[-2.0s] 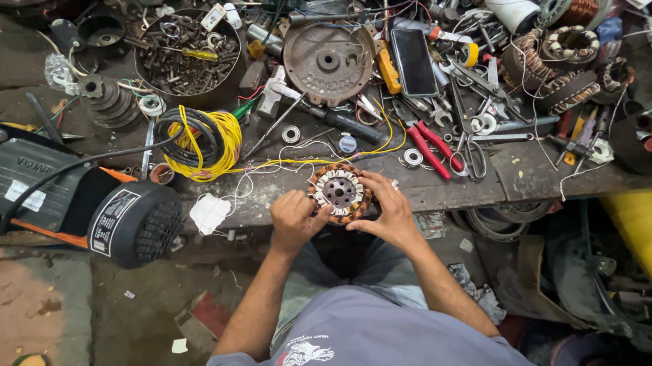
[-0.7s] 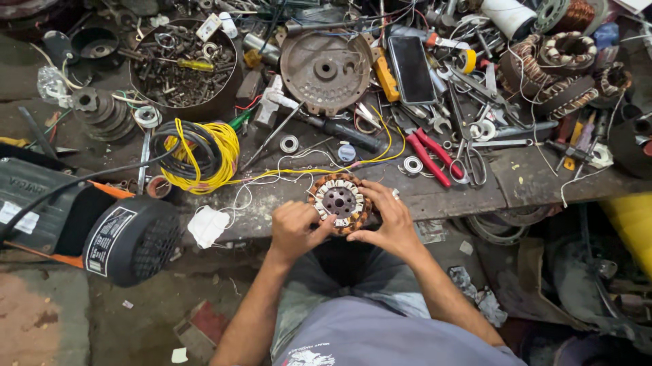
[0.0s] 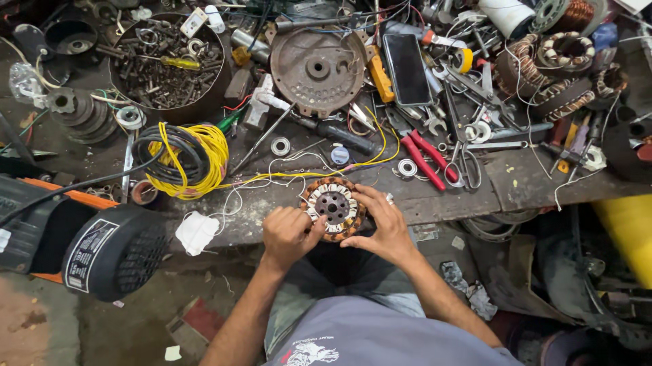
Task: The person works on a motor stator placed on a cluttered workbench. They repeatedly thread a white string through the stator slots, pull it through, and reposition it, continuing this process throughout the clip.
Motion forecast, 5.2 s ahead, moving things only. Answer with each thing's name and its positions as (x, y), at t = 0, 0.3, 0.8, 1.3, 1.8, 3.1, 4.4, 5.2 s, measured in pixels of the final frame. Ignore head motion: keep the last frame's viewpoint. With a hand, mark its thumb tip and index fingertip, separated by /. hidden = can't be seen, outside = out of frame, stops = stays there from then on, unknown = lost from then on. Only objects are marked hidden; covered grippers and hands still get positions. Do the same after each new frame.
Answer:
white string: (247, 187) (247, 187) (247, 187) (247, 187) (247, 187) (269, 188) (259, 190) (293, 225)
left hand: (325, 216)/(305, 229) (321, 214)/(303, 229) (321, 214)/(303, 230) (321, 214)/(303, 229) (313, 213)/(299, 208) (322, 221)/(307, 206) (328, 259)/(321, 237) (344, 275)/(342, 265)
right hand: (341, 245)/(354, 193) (341, 245)/(354, 194) (341, 245)/(354, 194) (341, 246)/(354, 193) (338, 246)/(352, 197) (341, 260)/(353, 247) (341, 269)/(342, 257) (340, 283)/(331, 255)

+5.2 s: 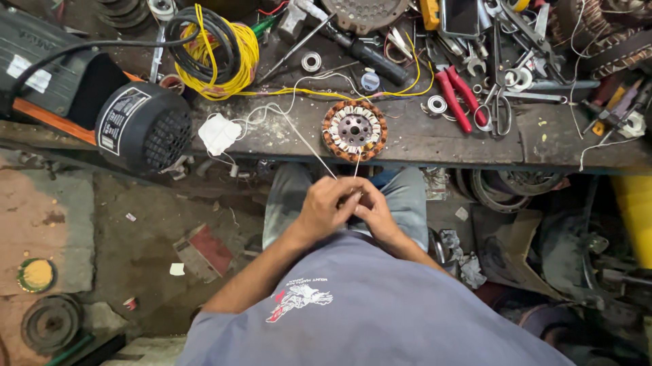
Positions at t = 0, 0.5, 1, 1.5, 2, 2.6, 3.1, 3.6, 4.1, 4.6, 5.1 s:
white string: (311, 148) (297, 170) (359, 176) (296, 183) (284, 198) (301, 214) (340, 201) (367, 165) (392, 175) (382, 171) (383, 210)
white paper scrap: (218, 133) (218, 133) (230, 197) (157, 196) stops
left hand: (356, 194)/(357, 183) (331, 205)/(337, 183) (178, 160)/(173, 155) (333, 178)/(334, 167) (296, 170)/(299, 161) (304, 173)/(309, 173) (351, 177)/(348, 169) (275, 148)/(274, 144) (241, 119)/(246, 122) (178, 131)/(209, 133) (289, 167)/(304, 181)
right hand: (349, 208)/(345, 182) (360, 224)/(355, 186) (511, 154)/(496, 150) (363, 208)/(377, 173) (452, 172)/(440, 187) (367, 207)/(363, 207) (349, 211)/(345, 187) (482, 169)/(478, 170) (582, 219)/(580, 219) unknown

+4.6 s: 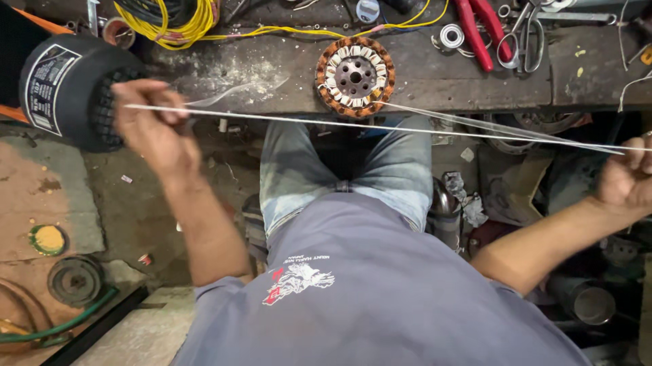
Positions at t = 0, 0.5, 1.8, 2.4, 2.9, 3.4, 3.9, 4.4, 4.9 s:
round copper-wound motor stator: (356, 77) (356, 77) (356, 77) (356, 77) (356, 77) (356, 77) (301, 84) (309, 83) (318, 72)
white string: (377, 127) (377, 178) (424, 140) (412, 198) (406, 182) (409, 170) (417, 130) (394, 121) (394, 115)
left hand: (124, 92)/(165, 92) (263, 133)/(284, 146) (302, 321)/(329, 295) (385, 165)/(391, 150) (377, 144)/(379, 144) (383, 144)/(381, 138) (348, 115)/(355, 103) (343, 117)/(352, 102) (344, 111)/(352, 91)

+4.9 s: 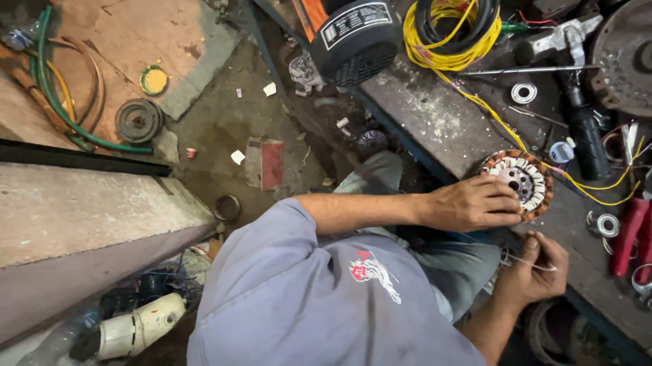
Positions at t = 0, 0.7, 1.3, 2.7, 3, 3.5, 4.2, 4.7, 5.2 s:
round copper-wound motor stator: (514, 186) (508, 189) (508, 189) (526, 208) (526, 210) (522, 205) (527, 211) stops
white string: (525, 261) (502, 250) (468, 215) (463, 278) (474, 278) (468, 276) (473, 261) (477, 254) (481, 260)
left hand: (492, 223)/(516, 218) (494, 237)/(500, 229) outside (498, 241)/(516, 223) (495, 241)/(521, 239) (501, 240)/(511, 239) (506, 241)/(517, 235) (516, 240)/(525, 231) (516, 239)/(525, 230)
right hand: (533, 236)/(534, 236) (526, 237)/(531, 233) (538, 235)/(549, 235) (509, 267)/(516, 268) (522, 267)/(529, 270) (509, 262)/(515, 263) (508, 259)/(518, 259) (504, 254)/(517, 252) (502, 249)/(516, 244)

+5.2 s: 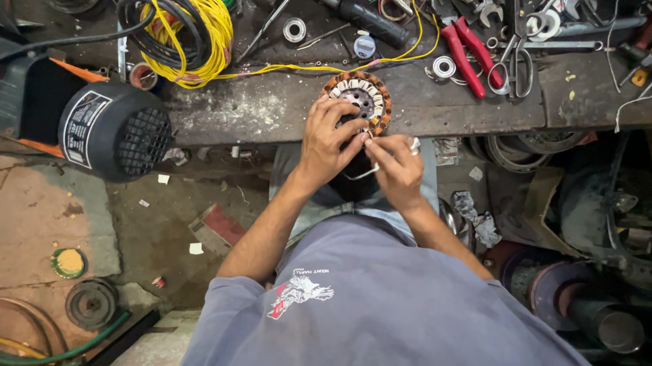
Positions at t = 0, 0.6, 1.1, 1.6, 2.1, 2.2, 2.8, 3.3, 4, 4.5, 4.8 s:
white string: (362, 175) (386, 151) (396, 135) (399, 143) (384, 163) (382, 169) (379, 176) (370, 173) (376, 141) (492, 137) (533, 173)
left hand: (367, 136)/(364, 124) (372, 124)/(368, 115) (376, 121)/(369, 115) (371, 122)/(367, 118) (364, 118)/(369, 116) (361, 119)/(367, 117) (355, 128)/(357, 120) (357, 117)/(358, 111) (328, 110)/(330, 109) (393, 143)/(396, 117) (393, 138)/(397, 130)
right hand: (369, 151)/(367, 141) (375, 138)/(378, 131) (384, 130)/(383, 122) (383, 136)/(384, 128) (381, 137)/(381, 127) (381, 139)/(382, 127) (376, 150)/(380, 130) (373, 153)/(373, 129) (449, 182)/(451, 101) outside/(586, 193) outside

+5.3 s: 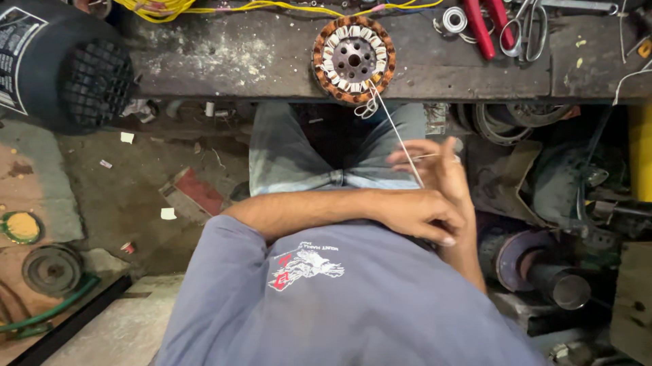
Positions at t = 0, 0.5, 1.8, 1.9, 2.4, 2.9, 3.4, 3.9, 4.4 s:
white string: (399, 140) (466, 108) (323, 99) (295, 100) (402, 166) (388, 145) (417, 161) (397, 178) (408, 115)
left hand: (450, 246)/(453, 243) (382, 190)/(385, 190) (285, 10)/(290, 15) (247, 7)/(252, 12) (402, 172)/(395, 161) (356, 128)/(351, 128) (392, 148)/(391, 152) (378, 133)/(378, 141) (375, 117)/(365, 108)
right hand: (455, 141)/(406, 149) (561, 163)/(526, 156) (474, 136)/(467, 124) (525, 143)/(495, 130) (401, 139)/(411, 156) (403, 178)/(404, 153) (397, 152)/(400, 140) (392, 141)/(394, 135) (396, 103)/(398, 98)

